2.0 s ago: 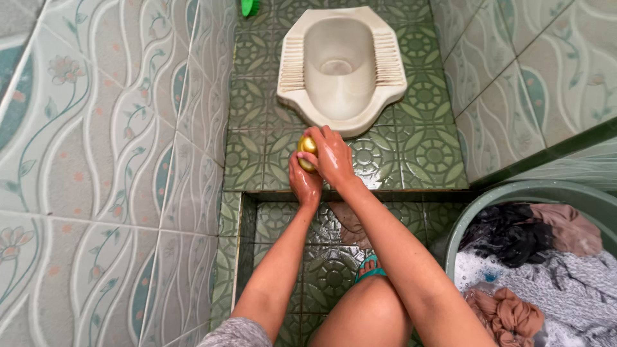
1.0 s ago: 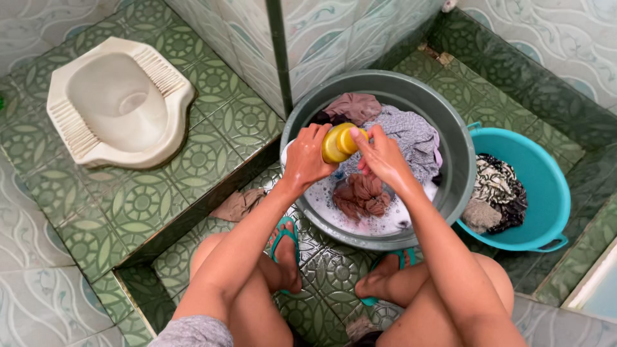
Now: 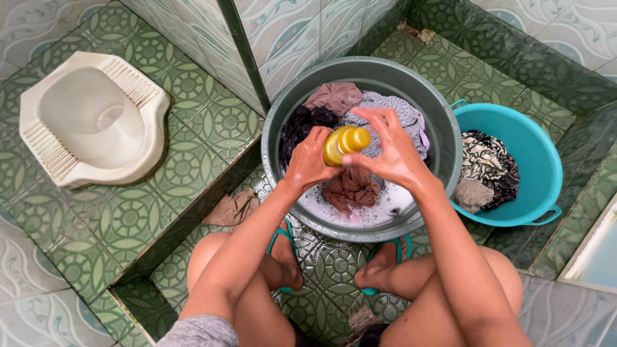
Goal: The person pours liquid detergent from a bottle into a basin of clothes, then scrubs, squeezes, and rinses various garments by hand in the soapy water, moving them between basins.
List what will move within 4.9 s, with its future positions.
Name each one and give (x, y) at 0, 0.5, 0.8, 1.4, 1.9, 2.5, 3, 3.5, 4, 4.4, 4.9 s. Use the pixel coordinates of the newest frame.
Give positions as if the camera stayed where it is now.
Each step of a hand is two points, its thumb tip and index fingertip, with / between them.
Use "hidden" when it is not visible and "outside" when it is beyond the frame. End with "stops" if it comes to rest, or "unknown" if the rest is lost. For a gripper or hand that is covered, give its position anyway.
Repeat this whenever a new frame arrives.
gold detergent bottle with pink label: (333, 149) (318, 142) (295, 118) (295, 100) (289, 97) (292, 103) (293, 120) (287, 123) (281, 121) stops
yellow bottle cap: (357, 139) (380, 123) (360, 142) (338, 149) (333, 149) (335, 148) (348, 136) (349, 139) (330, 134) (327, 129) (349, 126)
left hand: (343, 163)/(334, 133) (326, 153)/(317, 122) (312, 135)/(313, 106) (322, 127)/(325, 107) (315, 126)/(324, 111) (318, 129)/(323, 106) (310, 131)/(284, 101) (303, 126)/(274, 99) (298, 125)/(265, 99) stops
right hand: (347, 161)/(356, 117) (382, 139)/(392, 107) (359, 161)/(359, 128) (339, 167)/(338, 138) (334, 167)/(334, 138) (335, 165)/(334, 135) (350, 154)/(347, 120) (351, 149)/(349, 127) (328, 143)/(332, 118) (323, 139)/(327, 114) (356, 127)/(359, 118)

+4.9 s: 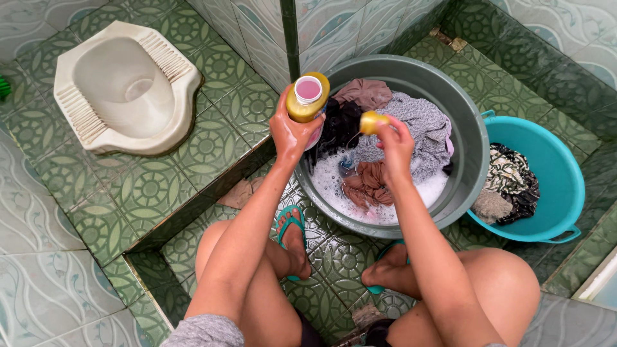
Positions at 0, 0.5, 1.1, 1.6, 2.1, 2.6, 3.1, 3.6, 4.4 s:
gold detergent bottle with pink label: (307, 108) (323, 121) (329, 131) (326, 130) (308, 129) (270, 128) (240, 91) (253, 91) (253, 91)
yellow bottle cap: (373, 122) (353, 97) (344, 119) (339, 116) (322, 114) (276, 116) (235, 73) (241, 66) (241, 66)
rust-brown garment: (367, 184) (367, 184) (367, 184) (367, 184) (367, 184) (367, 184) (367, 184) (382, 182) (385, 192)
dark blue printed garment: (346, 166) (346, 166) (346, 166) (346, 166) (346, 166) (349, 165) (351, 165) (353, 165) (357, 181)
left hand: (323, 115)/(293, 84) (338, 133)/(320, 96) (340, 141)/(330, 107) (337, 142)/(329, 108) (319, 136)/(308, 106) (286, 132)/(270, 110) (259, 96)/(226, 87) (336, 160)/(342, 152) (355, 202)/(358, 191)
right hand: (381, 124)/(384, 115) (356, 107)/(358, 81) (351, 119)/(375, 124) (344, 110)/(346, 99) (326, 113)/(346, 119) (274, 124)/(285, 106) (313, 137)/(324, 114) (353, 207)/(349, 192) (375, 209)/(374, 204)

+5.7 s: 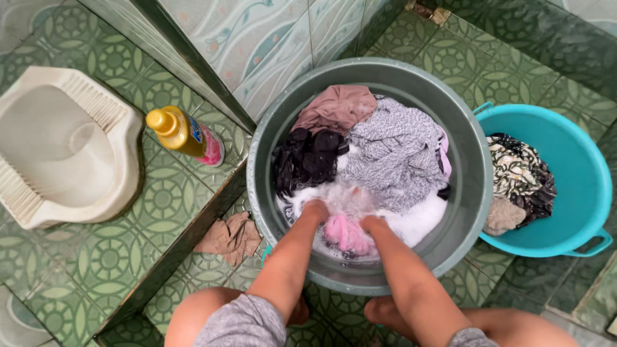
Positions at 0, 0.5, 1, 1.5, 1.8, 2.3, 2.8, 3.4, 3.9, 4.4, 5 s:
rust-brown garment: (353, 200) (347, 213) (356, 215) (343, 202) (346, 227) (348, 205) (345, 240) (350, 215) (345, 212) (339, 224) (334, 220)
left hand: (319, 214)/(328, 202) (309, 196)/(315, 189) (348, 221)/(344, 215) (336, 177)/(345, 183) (342, 179)/(352, 190) (331, 166)/(349, 171) (340, 163)/(366, 166) (340, 161)/(361, 165) (326, 169)/(345, 173) (328, 166)/(350, 177) (332, 175)/(341, 179)
right hand: (355, 224)/(359, 218) (342, 185)/(344, 191) (346, 217)/(349, 210) (343, 191)/(348, 194) (341, 186)/(344, 185) (351, 166)/(350, 171) (354, 166)/(352, 170) (348, 182)/(352, 167) (352, 170)/(357, 180) (331, 191)/(334, 188) (370, 156)/(351, 168)

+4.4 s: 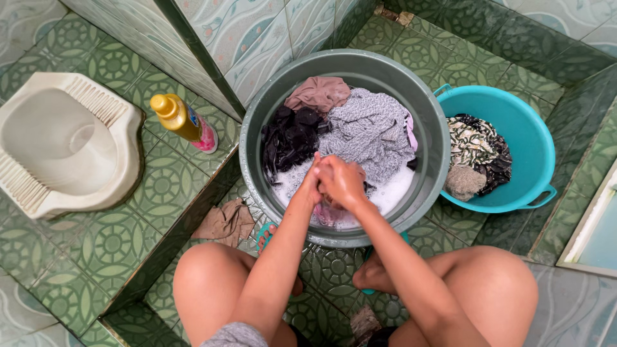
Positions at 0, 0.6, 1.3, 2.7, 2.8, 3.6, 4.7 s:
rust-brown garment: (330, 193) (324, 182) (328, 160) (332, 189) (334, 192) (342, 167) (320, 194)
left hand: (317, 155)/(338, 165) (321, 153)/(329, 159) (288, 115)/(298, 114) (333, 214)/(345, 194) (333, 213)/(348, 192) (353, 161)/(355, 159) (320, 164)/(329, 161)
right hand: (320, 169)/(324, 168) (353, 138)/(337, 151) (358, 150)/(363, 135) (361, 207)/(358, 200) (360, 206)/(359, 200) (337, 136)/(343, 138) (307, 181)/(312, 168)

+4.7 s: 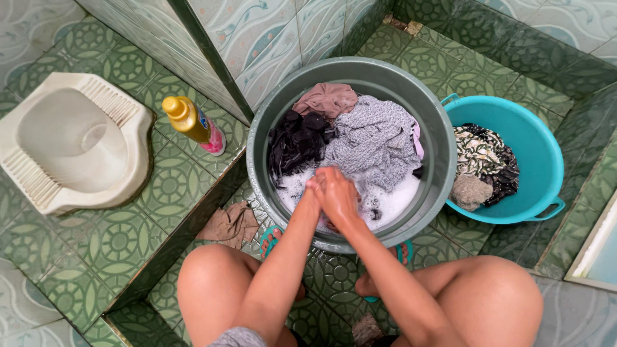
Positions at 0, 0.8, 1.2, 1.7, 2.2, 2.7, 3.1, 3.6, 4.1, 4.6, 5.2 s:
rust-brown garment: (326, 198) (337, 176) (349, 168) (351, 167) (339, 192) (409, 155) (482, 169) stops
dark blue printed garment: (311, 195) (311, 195) (311, 195) (311, 195) (311, 195) (311, 195) (311, 195) (323, 182) (314, 178) (331, 155) (334, 189)
pink and mauve garment: (340, 221) (340, 221) (340, 221) (340, 221) (340, 221) (340, 221) (340, 221) (340, 221) (333, 197) (367, 179) (379, 169)
left hand: (326, 167)/(336, 165) (332, 156)/(346, 163) (341, 164)/(354, 165) (359, 185)/(360, 178) (334, 206)/(333, 196) (419, 162)/(409, 144) (435, 148)/(439, 143) (309, 175)/(312, 169) (313, 193)/(307, 171) (304, 140)/(307, 141) (320, 173)/(318, 171)
right hand: (314, 184)/(320, 172) (351, 174)/(344, 159) (371, 160)/(367, 145) (368, 147)/(359, 136) (342, 176)/(350, 175) (435, 170)/(433, 163) (462, 174)/(456, 162) (326, 222)/(329, 210) (323, 166)/(321, 168) (378, 138)/(378, 133) (353, 189)/(352, 185)

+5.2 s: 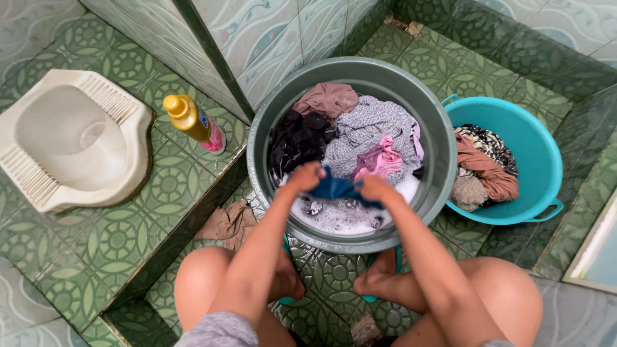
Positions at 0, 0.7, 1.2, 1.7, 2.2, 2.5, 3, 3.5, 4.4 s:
dark blue printed garment: (336, 189) (340, 176) (337, 181) (338, 185) (346, 171) (348, 165) (339, 167) (342, 170) (346, 177)
left hand: (323, 173)/(321, 171) (333, 183)/(333, 186) (325, 157)/(334, 163) (334, 158)/(344, 161) (345, 170)/(332, 144) (322, 146)/(318, 142) (314, 131)/(316, 132) (327, 225)/(326, 211) (321, 172)/(328, 156)
right hand: (356, 189)/(355, 185) (345, 158)/(341, 158) (342, 153)/(337, 163) (348, 144)/(349, 146) (358, 143)/(350, 136) (368, 139)/(364, 131) (360, 160)/(369, 151) (351, 222)/(350, 220) (371, 178)/(368, 167)

